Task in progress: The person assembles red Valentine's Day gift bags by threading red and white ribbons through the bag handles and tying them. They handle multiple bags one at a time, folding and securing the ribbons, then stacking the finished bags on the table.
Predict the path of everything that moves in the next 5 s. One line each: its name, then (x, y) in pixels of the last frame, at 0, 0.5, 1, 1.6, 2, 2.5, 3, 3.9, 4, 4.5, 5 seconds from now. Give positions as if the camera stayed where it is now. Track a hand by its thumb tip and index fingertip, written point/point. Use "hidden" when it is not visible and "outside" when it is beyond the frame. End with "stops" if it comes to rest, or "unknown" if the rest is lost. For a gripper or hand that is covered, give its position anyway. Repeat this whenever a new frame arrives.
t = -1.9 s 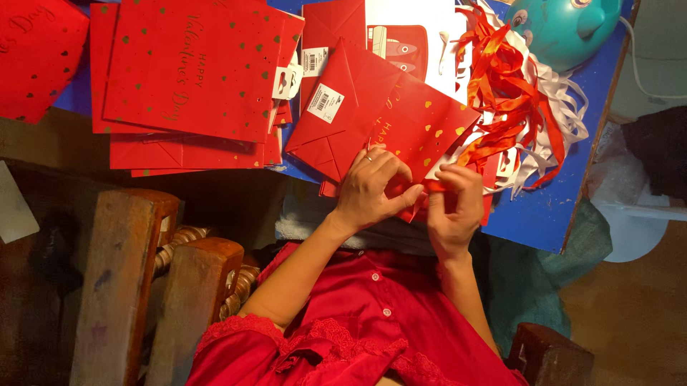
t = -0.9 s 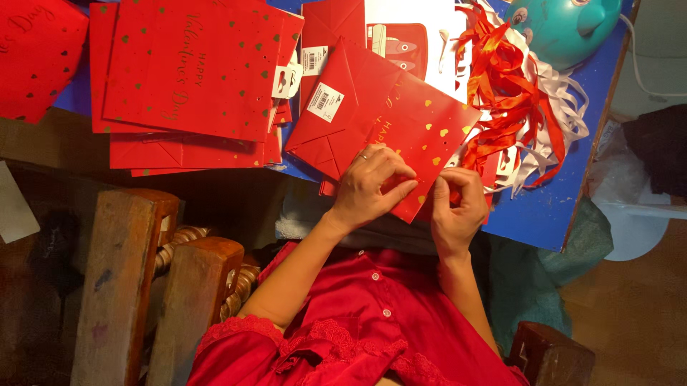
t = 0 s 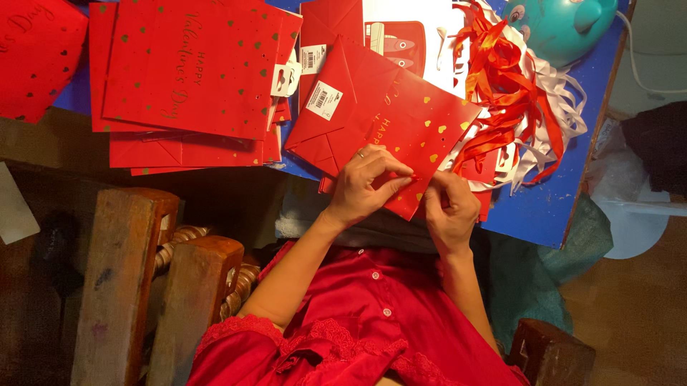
red Valentine's gift bag with gold hearts: (381, 128) (381, 128) (380, 126) (377, 120) (370, 115) (429, 84) (358, 142) (370, 149) (370, 162) (364, 165) (358, 168)
red ribbon handle: (434, 192) (426, 188) (431, 189) (502, 103) hidden hidden hidden hidden hidden hidden hidden
red ribbon handle: hidden hidden hidden hidden hidden hidden (417, 150) (413, 173) (414, 173) (412, 172) (397, 180)
left hand: (409, 180)/(406, 171) (412, 183)/(410, 174) (414, 184)/(412, 157) (402, 173)/(403, 152) (393, 161)/(395, 142) (408, 219)/(415, 221) (414, 163)/(411, 133) (407, 177)/(405, 173) (406, 179)/(405, 176) (405, 176)/(407, 175) (412, 177)/(409, 178)
right hand: (431, 185)/(432, 174) (436, 188)/(427, 174) (454, 173)/(445, 162) (499, 104)/(498, 76) (414, 186)/(401, 163) (515, 146)/(518, 133) (447, 151)/(445, 124) (423, 173)/(427, 169) (424, 171)/(428, 166) (437, 170)/(435, 168) (425, 176)/(425, 176)

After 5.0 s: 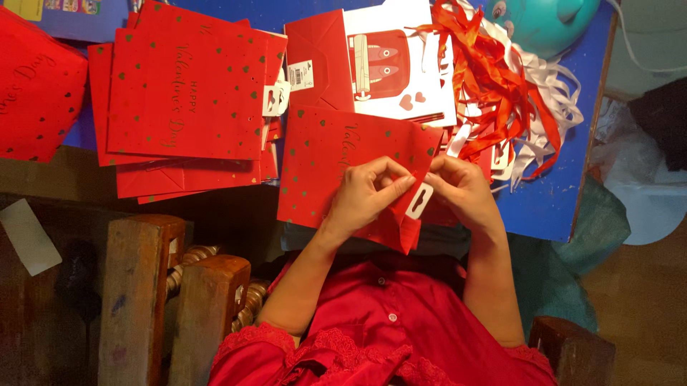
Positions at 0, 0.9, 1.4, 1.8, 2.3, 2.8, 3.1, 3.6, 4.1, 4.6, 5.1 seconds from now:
red ribbon handle: (395, 182) (386, 177) (392, 172) (394, 162) (389, 161) (380, 168) (381, 173) (390, 173) (385, 173) (382, 168) (377, 165)
left hand: (410, 178)/(407, 179) (407, 171)/(405, 162) (408, 169)/(400, 157) (398, 161)/(396, 152) (399, 162)/(392, 148) (400, 160)/(394, 153) (402, 163)/(395, 160) (408, 170)/(405, 160) (401, 166)/(397, 161) (391, 160)/(389, 160) (386, 157)/(385, 157)
right hand: (425, 176)/(424, 176) (423, 169)/(417, 167) (423, 170)/(416, 166) (423, 170)/(416, 163) (423, 172)/(417, 166) (421, 171)/(416, 166) (421, 170)/(414, 165) (420, 168)/(415, 167) (419, 166)/(415, 163) (414, 168)/(411, 165) (416, 167)/(416, 163)

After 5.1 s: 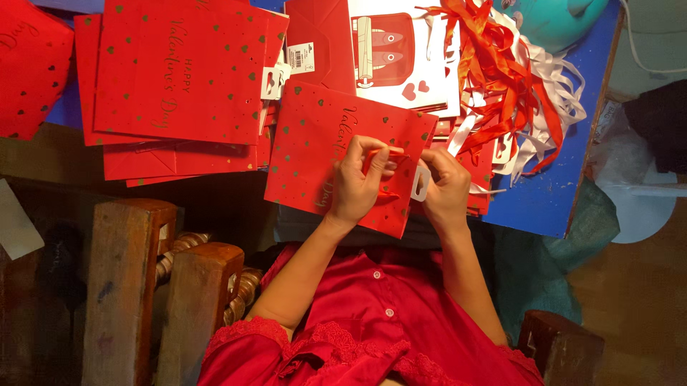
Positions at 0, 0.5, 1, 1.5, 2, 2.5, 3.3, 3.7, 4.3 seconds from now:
red Valentine's gift bag with gold hearts: (349, 159) (347, 159) (341, 147) (340, 140) stops
red ribbon handle: (376, 157) (315, 117) (335, 127) (336, 123) (338, 123) (319, 150) (405, 159) (322, 146) (416, 159)
left hand: (384, 149)/(384, 149) (390, 163)/(387, 151) (398, 179)/(387, 176) (403, 161)/(390, 159) (406, 162)/(386, 168) (401, 161)/(386, 162) (401, 163)/(385, 167) stops
right hand: (414, 159)/(414, 156) (410, 166)/(413, 154) (414, 166)/(412, 153) (403, 175)/(406, 157) (405, 170)/(408, 161) (420, 169)/(431, 150) (445, 157)/(460, 144) (403, 172)/(406, 152) (403, 173)/(406, 151)

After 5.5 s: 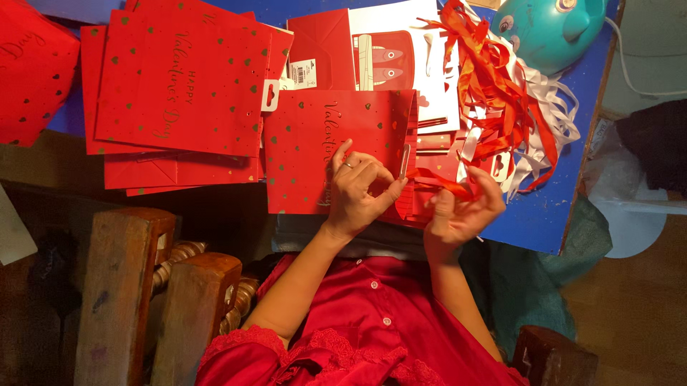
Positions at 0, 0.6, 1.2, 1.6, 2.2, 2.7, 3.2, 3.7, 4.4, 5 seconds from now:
red Valentine's gift bag with gold hearts: (340, 152) (340, 153) (341, 152) (343, 154) (343, 154) (342, 153) (343, 152) (343, 146) (378, 73) (206, 95)
red ribbon handle: (442, 182) (449, 179) (453, 185) (464, 185) (458, 185) (458, 182) (517, 180) (455, 70) hidden hidden
left hand: (403, 178)/(387, 185) (401, 178)/(385, 184) (404, 184)/(387, 185) (399, 193)/(397, 178) (393, 188)/(390, 180) (400, 186)/(390, 181) (413, 194)/(406, 159) (376, 201)/(393, 166) (413, 219)/(413, 214) (390, 180)/(390, 171)
right hand: (446, 189)/(482, 179) (400, 188)/(405, 169) (403, 188)/(407, 177) (423, 177)/(432, 172) (407, 183)/(413, 169) (407, 185)/(410, 175) (516, 154)/(514, 154) (466, 118)/(476, 102) (474, 129)/(523, 82) (384, 124)/(379, 104)

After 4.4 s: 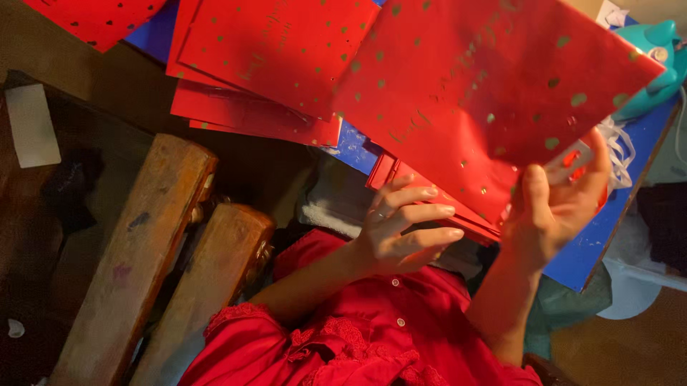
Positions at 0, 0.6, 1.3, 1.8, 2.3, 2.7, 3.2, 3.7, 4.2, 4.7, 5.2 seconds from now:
red Valentine's gift bag with gold hearts: (488, 91) (302, 69) stops
white and red illustrated gift bag: (456, 75) (456, 75) (440, 79) (438, 104) (432, 100) (440, 138) (413, 174) (402, 181) (402, 184) (407, 186) (403, 177)
white ribbon handle: hidden hidden (522, 120) (522, 120) (522, 141) (539, 183) (503, 214) (476, 204) (475, 201) (479, 194) (501, 196)
left hand: (452, 236)/(459, 231) (435, 194)/(439, 185) (459, 175)/(467, 117) (442, 225)/(442, 166) (485, 139)/(484, 111) (480, 177)/(472, 172) (455, 203)/(446, 197) (431, 201)/(425, 203) (435, 219)/(439, 199) (444, 215)/(447, 197) (443, 219)/(453, 198)
right hand: (530, 167)/(590, 136) (437, 139)/(438, 119) (478, 142)/(498, 113) (536, 105)/(585, 70) (510, 125)/(520, 100) (506, 162)/(522, 141) (463, 216)/(476, 197) (458, 204)/(460, 181) (438, 210)/(442, 208) (453, 211)/(460, 212) (431, 225)/(432, 210)

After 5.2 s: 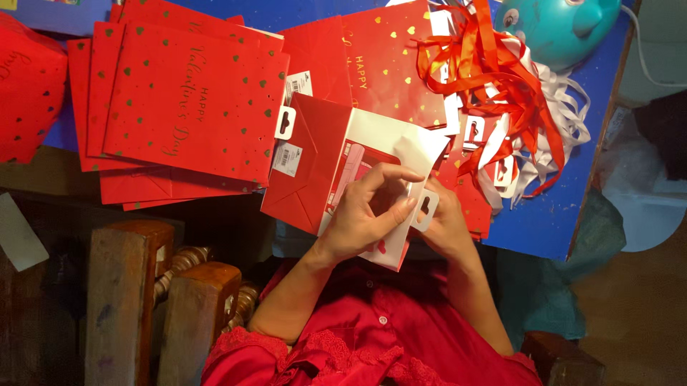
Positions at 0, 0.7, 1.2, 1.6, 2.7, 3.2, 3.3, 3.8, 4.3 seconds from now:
white ribbon handle: (409, 191) (392, 186) (395, 195) (387, 186) (384, 180) (381, 189) (383, 185) (390, 180) (381, 194)
left hand: (409, 204)/(414, 179) (384, 186)/(386, 160) (397, 181)/(396, 176) (394, 175)/(389, 159) (398, 175)/(380, 134) (380, 160)/(377, 154) (388, 168)/(370, 142) (399, 174)/(400, 160) (392, 168)/(383, 146)
right hand: (409, 207)/(407, 191) (419, 183)/(417, 174) (426, 178)/(422, 173) (422, 176)/(420, 170) (415, 176)/(412, 171) stops

